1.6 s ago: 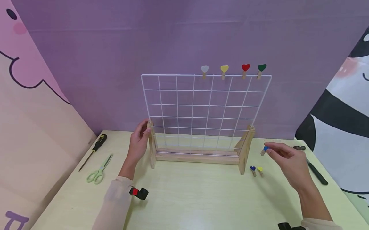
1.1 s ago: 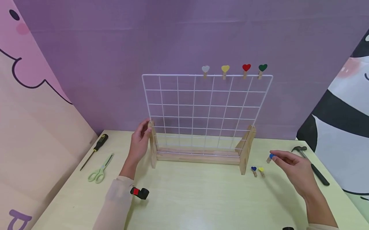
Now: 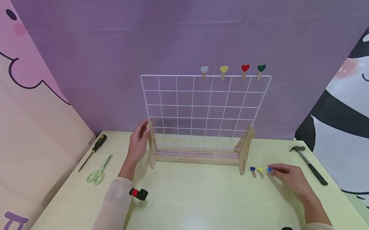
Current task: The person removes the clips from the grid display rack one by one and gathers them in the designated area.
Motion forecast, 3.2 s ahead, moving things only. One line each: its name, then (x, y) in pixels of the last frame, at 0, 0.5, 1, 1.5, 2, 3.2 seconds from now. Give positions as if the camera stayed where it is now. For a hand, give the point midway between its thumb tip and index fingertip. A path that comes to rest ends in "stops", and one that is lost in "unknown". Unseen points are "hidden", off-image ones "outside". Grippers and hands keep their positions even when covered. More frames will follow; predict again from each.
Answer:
right hand: (272, 167) (271, 167) (272, 167) (278, 160) (275, 140) (261, 74)

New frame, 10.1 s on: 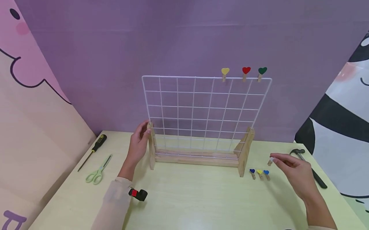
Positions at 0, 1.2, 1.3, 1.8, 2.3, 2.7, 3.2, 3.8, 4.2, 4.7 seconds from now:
white heart clip: (270, 161) (275, 176) stops
right hand: (275, 156) (278, 170) (278, 170) (277, 170) (276, 169) (278, 168) (283, 142) (287, 101) (278, 86) (263, 73)

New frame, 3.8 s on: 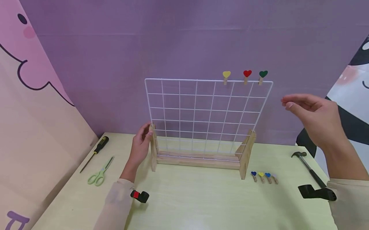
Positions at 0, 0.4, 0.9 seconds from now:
right hand: (288, 103) (279, 88) (264, 76)

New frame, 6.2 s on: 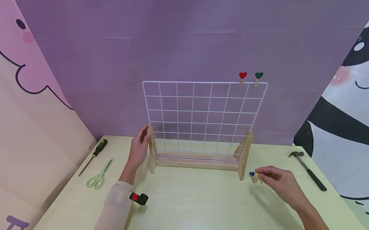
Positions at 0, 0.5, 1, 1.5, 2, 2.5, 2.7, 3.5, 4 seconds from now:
yellow heart clip: (257, 177) (258, 187) (258, 191) stops
right hand: (261, 171) (260, 182) (260, 186) (260, 186) (260, 186) (261, 185) (262, 182) (270, 142) (274, 113)

